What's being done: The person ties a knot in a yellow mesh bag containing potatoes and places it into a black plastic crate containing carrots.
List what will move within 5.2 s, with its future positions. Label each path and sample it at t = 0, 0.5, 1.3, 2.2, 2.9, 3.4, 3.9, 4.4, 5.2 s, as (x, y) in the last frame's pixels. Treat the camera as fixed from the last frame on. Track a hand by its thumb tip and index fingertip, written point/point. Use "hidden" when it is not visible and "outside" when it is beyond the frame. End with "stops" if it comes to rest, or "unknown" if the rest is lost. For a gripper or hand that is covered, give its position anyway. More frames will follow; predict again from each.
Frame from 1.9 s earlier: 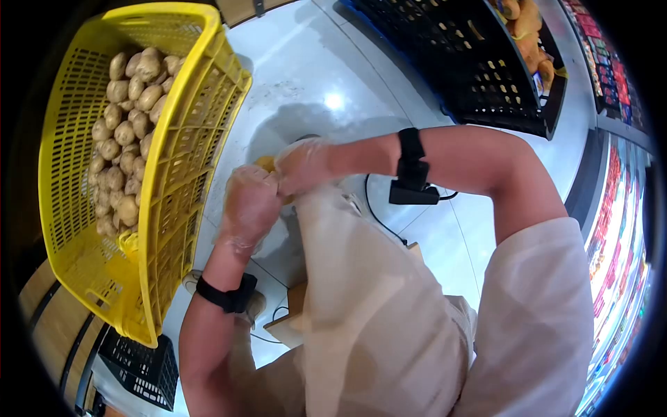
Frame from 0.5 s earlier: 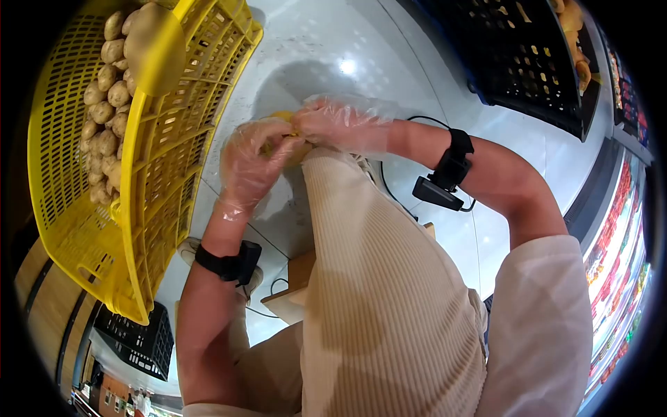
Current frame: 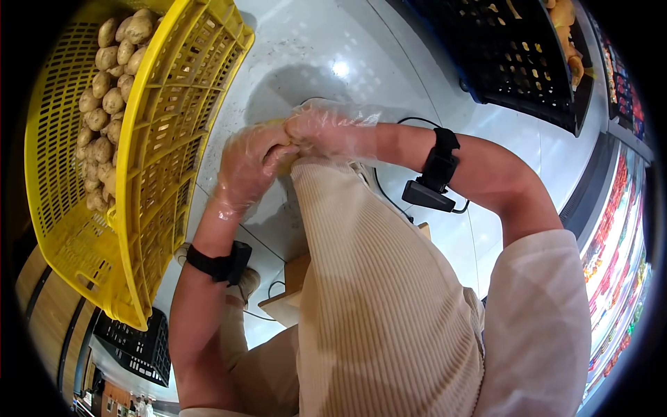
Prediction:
yellow mesh bag of potatoes: (279, 141) (276, 131) (277, 152) (282, 155) (272, 137) (273, 141) (281, 156) (270, 132) (268, 135)
left hand: (295, 146)/(287, 137) (290, 151)/(287, 149) (278, 144)/(274, 135) (289, 136)/(272, 140) (282, 150)/(271, 154) (287, 144)/(275, 139) (286, 138)/(280, 142) (282, 140)/(277, 139) (298, 157)/(283, 146)
right hand: (286, 146)/(288, 152) (292, 136)/(287, 144) (275, 146)/(288, 145) (275, 140)/(278, 142) (278, 152)/(277, 150) (276, 142)/(284, 150) (278, 144)/(277, 140) (288, 140)/(287, 135) (287, 152)/(282, 146)

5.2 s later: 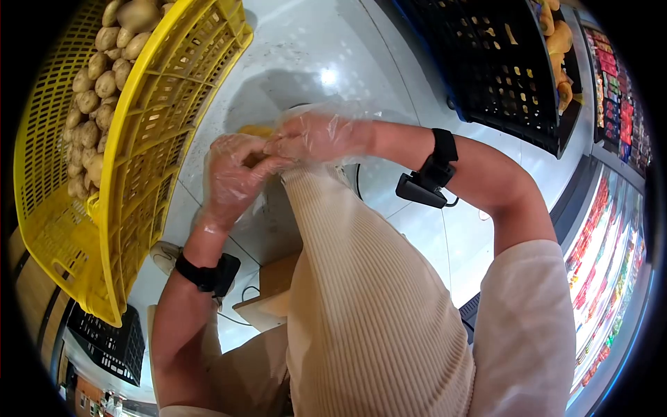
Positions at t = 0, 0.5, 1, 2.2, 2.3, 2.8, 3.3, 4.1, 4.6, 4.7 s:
yellow mesh bag of potatoes: (257, 136) (261, 152) (261, 145) (256, 150) (257, 149) (250, 132) (249, 127) (247, 134) (256, 127) (257, 128)
left hand: (286, 161)/(272, 149) (272, 150)/(263, 146) (266, 147)/(257, 141) (250, 133)/(247, 144) (251, 134)/(250, 141) (256, 144)/(244, 144) (256, 137)/(249, 135) (258, 142)/(251, 118) (256, 141)/(255, 133) (256, 140)/(256, 133)
right hand: (275, 155)/(269, 148) (263, 148)/(266, 150) (265, 153)/(262, 151) (252, 136)/(267, 147) (252, 136)/(267, 149) (253, 139)/(253, 142) (254, 133)/(255, 141) (256, 123)/(259, 140) (260, 124)/(284, 137) (265, 122)/(286, 139)

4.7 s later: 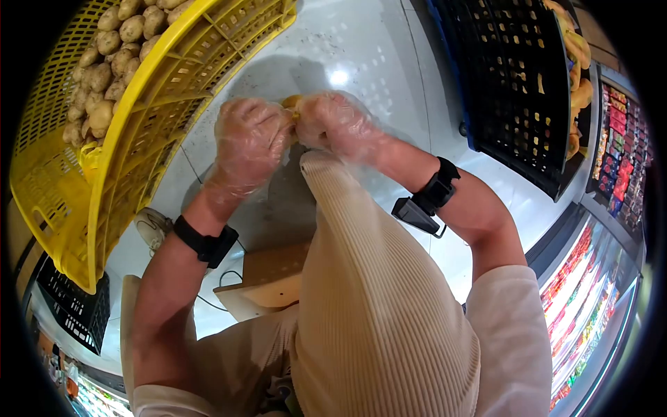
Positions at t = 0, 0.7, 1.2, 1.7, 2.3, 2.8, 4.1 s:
yellow mesh bag of potatoes: (291, 111) (291, 117) (307, 111) (328, 93) (333, 82) (339, 76) (352, 42)
left hand: (285, 123)/(287, 116) (285, 120)/(290, 106) (308, 114)/(313, 106) (324, 55)/(331, 58) (307, 23)/(321, 39) (318, 33)/(320, 38) (302, 36)/(312, 32)
right hand: (303, 106)/(319, 129) (300, 115)/(314, 128) (311, 132)/(304, 91) (325, 129)/(323, 66) (330, 117)/(332, 56) (340, 104)/(340, 54) (389, 36)/outside

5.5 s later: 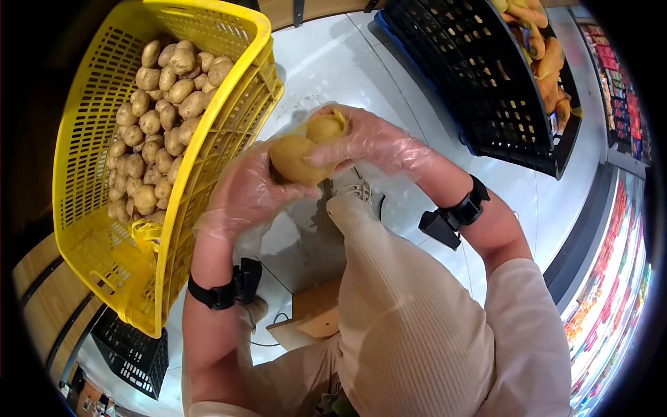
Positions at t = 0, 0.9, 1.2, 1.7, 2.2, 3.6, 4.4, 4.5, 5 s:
yellow mesh bag of potatoes: (307, 149) (315, 172) (319, 175) (304, 192) (298, 195) (286, 150) (304, 149) (307, 146) (308, 134)
left hand: (316, 190)/(303, 147) (289, 147)/(315, 158) (307, 161)/(319, 155) (306, 199)/(312, 173) (299, 200)/(310, 188) (278, 164)/(286, 152) (292, 173)/(284, 144) (295, 171)/(282, 137) (308, 173)/(297, 136)
right hand: (313, 158)/(309, 128) (330, 155)/(317, 128) (330, 162)/(325, 143) (327, 191)/(323, 162) (313, 185)/(301, 154) (285, 135)/(284, 104) (302, 157)/(300, 148) (303, 155)/(298, 144) (320, 134)/(309, 123)

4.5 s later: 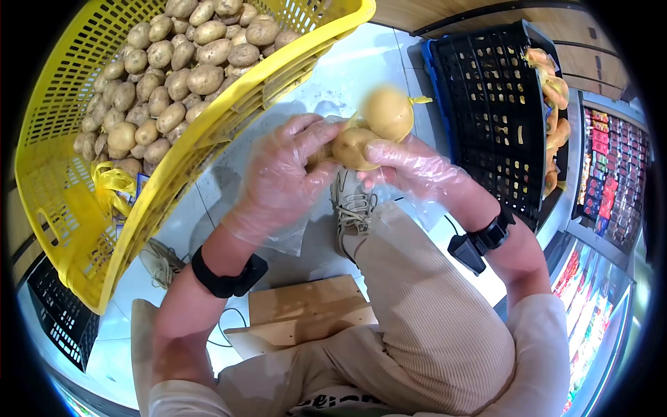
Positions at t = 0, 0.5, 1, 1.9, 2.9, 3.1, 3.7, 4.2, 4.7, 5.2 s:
yellow mesh bag of potatoes: (361, 140) (361, 128) (371, 129) (371, 130) (372, 137) (375, 136) (371, 123) (346, 116) (314, 126) (311, 128)
left hand: (333, 161)/(339, 120) (350, 167)/(340, 126) (338, 168)/(335, 108) (375, 177)/(358, 137) (376, 183)/(350, 124) (376, 189)/(357, 138) (368, 171)/(358, 119) (365, 162)/(350, 117) (345, 158)/(330, 120) (325, 139)/(309, 110)
right hand: (365, 147)/(343, 134) (385, 133)/(361, 117) (372, 129)/(361, 116) (364, 158)/(365, 119) (353, 169)/(362, 120) (358, 163)/(365, 122) (355, 151)/(369, 107) (339, 152)/(350, 109) (332, 146)/(334, 98) (330, 180)/(330, 134)

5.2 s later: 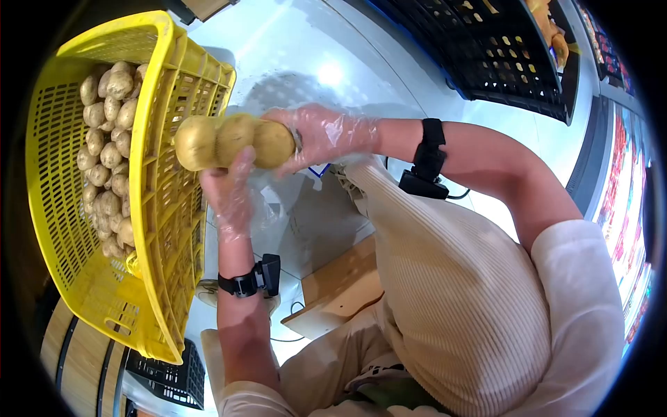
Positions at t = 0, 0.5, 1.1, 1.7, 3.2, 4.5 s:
yellow mesh bag of potatoes: (236, 143) (223, 143) (222, 153) (226, 148) (242, 150) (295, 111)
left hand: (250, 146)/(229, 124) (243, 149)/(204, 125) (269, 151)/(224, 112) (243, 153)/(205, 122) (298, 171)/(242, 101) (379, 118)/(291, 41)
right hand: (283, 176)/(261, 130) (271, 156)/(258, 124) (282, 155)/(246, 110) (294, 151)/(266, 105) (303, 155)/(282, 116) (355, 168)/(330, 90)

